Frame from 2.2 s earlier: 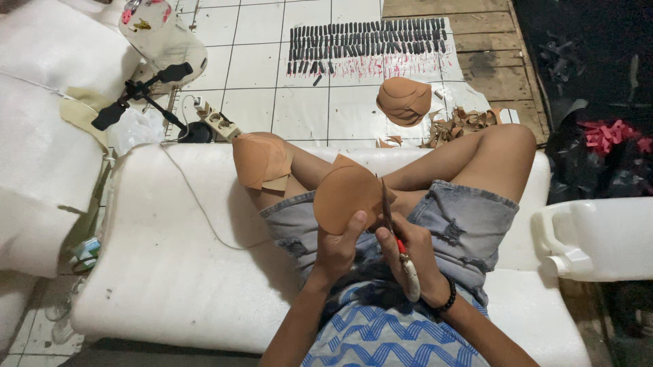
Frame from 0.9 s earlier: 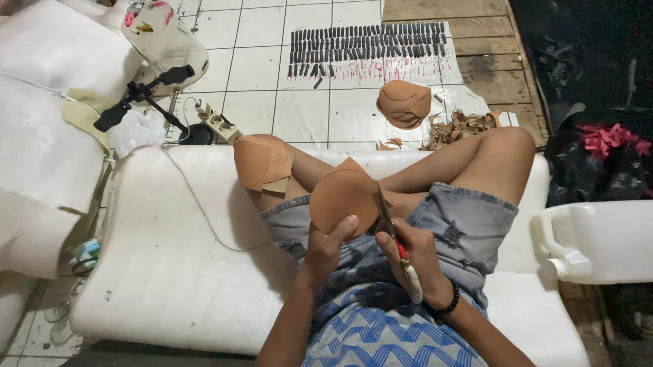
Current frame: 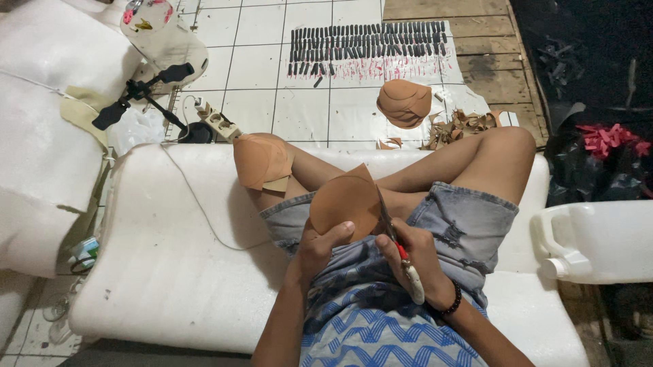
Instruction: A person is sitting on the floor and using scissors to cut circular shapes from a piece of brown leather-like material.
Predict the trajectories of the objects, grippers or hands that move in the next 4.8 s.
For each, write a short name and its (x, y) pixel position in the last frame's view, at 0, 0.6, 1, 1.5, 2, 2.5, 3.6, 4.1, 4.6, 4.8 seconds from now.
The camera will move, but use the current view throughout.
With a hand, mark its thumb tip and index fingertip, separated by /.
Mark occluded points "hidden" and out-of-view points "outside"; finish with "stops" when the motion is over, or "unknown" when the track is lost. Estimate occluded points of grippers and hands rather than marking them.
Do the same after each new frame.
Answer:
left hand: (350, 224)/(350, 201) (338, 219)/(335, 197) (356, 210)/(352, 194) (357, 221)/(351, 195) (349, 218)/(340, 197) (358, 218)/(352, 196) (345, 221)/(343, 194) (359, 219)/(359, 205) (356, 218)/(352, 199) (354, 218)/(349, 203)

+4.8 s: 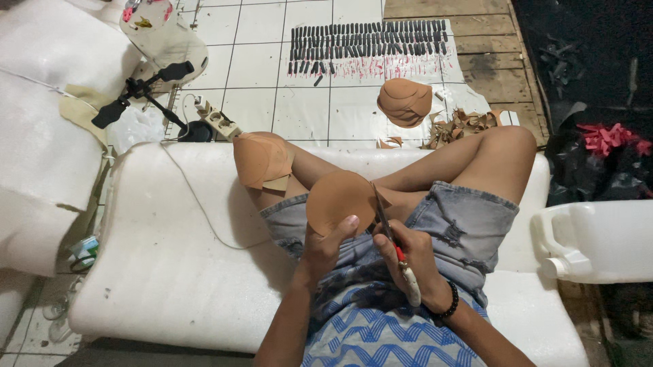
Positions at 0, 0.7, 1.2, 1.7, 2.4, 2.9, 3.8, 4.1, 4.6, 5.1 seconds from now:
red-handled scissors: (394, 245) (396, 244) (394, 246) (393, 248) (392, 249) (411, 234) (417, 220) (479, 205) (591, 221) (573, 209)
brown leather circle: (341, 204) (344, 208) (338, 208) (334, 209) (336, 212) (341, 209) (337, 192) (397, 166) (523, 168) (498, 175)
left hand: (354, 218)/(350, 202) (353, 224)/(349, 200) (347, 222)/(344, 200) (341, 223)/(340, 200) (344, 227)/(345, 204) (337, 205)/(345, 220) (336, 193)/(338, 195) (395, 167)/(388, 186) (530, 169)/(524, 170) (455, 167)/(452, 150)
right hand: (378, 237)/(377, 243) (379, 239)/(384, 245) (376, 238)/(383, 248) (373, 242)/(379, 251) (375, 240)/(377, 247) (396, 223)/(384, 228) (399, 211)/(391, 207) (477, 188)/(463, 191) (598, 201)/(586, 199) (571, 195)/(562, 194)

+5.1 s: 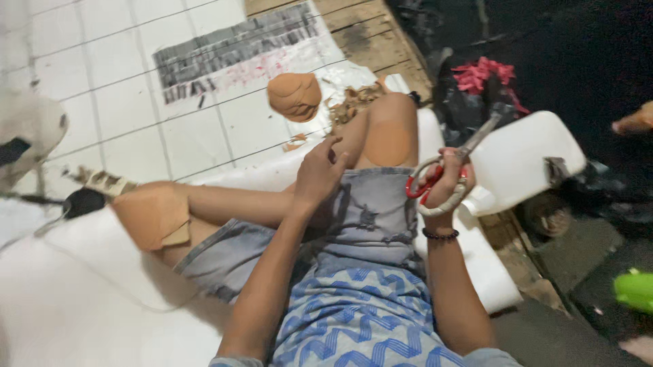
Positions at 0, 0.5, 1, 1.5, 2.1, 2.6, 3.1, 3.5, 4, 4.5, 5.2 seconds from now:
red-handled scissors: (453, 163) (394, 188) (382, 181) (371, 190) (307, 216) (304, 223) (303, 249) (303, 249) (304, 248) (311, 245) (306, 248)
brown leather square with traced circle marked 125: (151, 214) (151, 214) (157, 209) (138, 229) (263, 240) (266, 242) (246, 235) (248, 235) (245, 237) (247, 236) (234, 235)
left hand: (346, 155)/(340, 139) (153, 213)/(147, 200) (145, 218)/(118, 218) (133, 232)/(109, 223) (243, 248)/(235, 235) (254, 246)/(256, 246) (231, 243)/(238, 251) (234, 243)/(242, 249) (230, 243)/(240, 250) (232, 245)/(239, 248) (213, 243)/(215, 241)
right hand: (447, 151)/(441, 152) (388, 176)/(380, 179) (375, 173)/(368, 174) (361, 176)/(362, 191) (289, 225)/(287, 220) (287, 221)/(277, 219) (283, 251)/(293, 258) (283, 250)/(295, 258) (286, 251)/(296, 259) (296, 246)/(304, 248) (293, 249)/(292, 253)

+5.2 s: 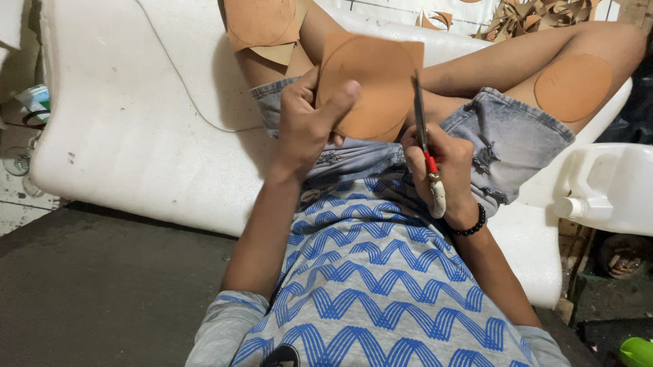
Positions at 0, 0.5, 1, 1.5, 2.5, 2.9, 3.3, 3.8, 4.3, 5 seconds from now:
red-handled scissors: (425, 150) (427, 146) (432, 148) (428, 148) (429, 151) (427, 155) (423, 157) (442, 143) (483, 126) (435, 147)
brown leather square with traced circle marked 125: (369, 88) (379, 88) (383, 92) (376, 93) (378, 105) (369, 104) (362, 104) (362, 123) (430, 96) (392, 98)
left hand: (357, 83)/(353, 82) (389, 102)/(391, 109) (393, 107)/(393, 106) (380, 107)/(381, 98) (383, 121)/(393, 102) (374, 127)/(376, 86) (369, 122)/(373, 99) (357, 144)/(364, 117) (432, 185)/(438, 136) (416, 120)/(411, 135)
right hand: (408, 142)/(406, 146) (410, 134)/(413, 144) (413, 132)/(412, 142) (406, 137)/(402, 138) (413, 140)/(412, 150) (405, 141)/(404, 144) (402, 144)/(403, 149) (426, 126)/(415, 129) (465, 105)/(456, 115) (416, 133)/(408, 155)

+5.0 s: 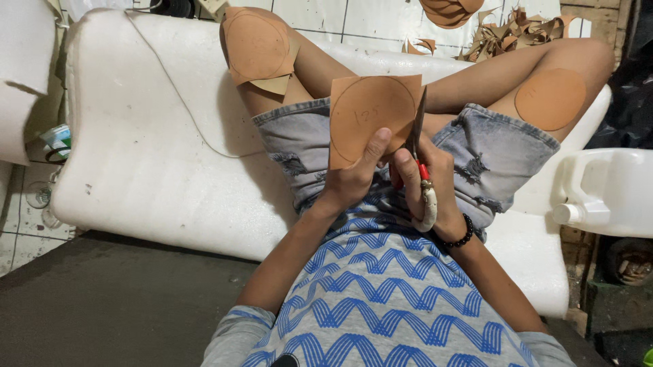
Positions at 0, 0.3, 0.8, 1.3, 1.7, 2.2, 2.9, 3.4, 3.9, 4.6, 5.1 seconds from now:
red-handled scissors: (417, 160) (420, 160) (418, 164) (412, 164) (413, 163) (415, 165) (415, 166) (414, 168) (414, 168) (435, 150) (415, 163)
brown leather square with traced circle marked 125: (373, 118) (375, 120) (365, 114) (358, 103) (363, 114) (361, 112) (364, 115) (357, 112) (351, 114) (386, 120) (370, 111)
left hand: (397, 137)/(394, 151) (395, 137)/(393, 145) (375, 129)/(375, 132) (386, 132)/(382, 125) (390, 138)/(391, 130) (381, 131)/(380, 126) (384, 138)/(374, 152) (374, 140)/(365, 151) (364, 146)/(361, 145) (393, 132)/(395, 122) (369, 118)/(379, 127)
right hand: (398, 148)/(394, 169) (402, 148)/(402, 170) (404, 151)/(395, 158) (393, 150)/(389, 154) (398, 151)/(394, 161) (398, 149)/(389, 154) (402, 154)/(394, 159) (395, 154)/(390, 159) (394, 154)/(392, 162) (417, 135)/(416, 153) (400, 152)/(391, 170)

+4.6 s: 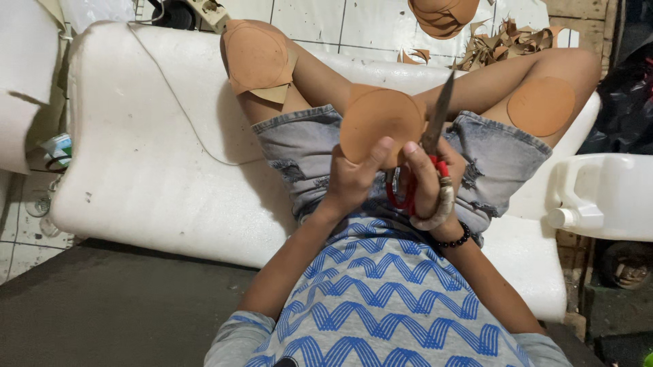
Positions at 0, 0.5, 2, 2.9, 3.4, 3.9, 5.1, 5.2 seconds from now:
red-handled scissors: (428, 155) (409, 167) stops
brown leather square with traced circle marked 125: (381, 126) (365, 118) (358, 112) (364, 120) (356, 116) (357, 122) stops
left hand: (388, 138)/(389, 128) (364, 124)/(373, 133) (369, 135)/(365, 114) (371, 143)/(367, 112) (363, 136)/(359, 115) (373, 141)/(375, 125) stops
right hand: (411, 140)/(410, 158) (394, 157)/(387, 175) (395, 157)/(388, 161) (400, 158)/(393, 172) (395, 155)/(385, 161) (393, 155)/(388, 163) (398, 159)/(398, 171) (399, 159)/(393, 166)

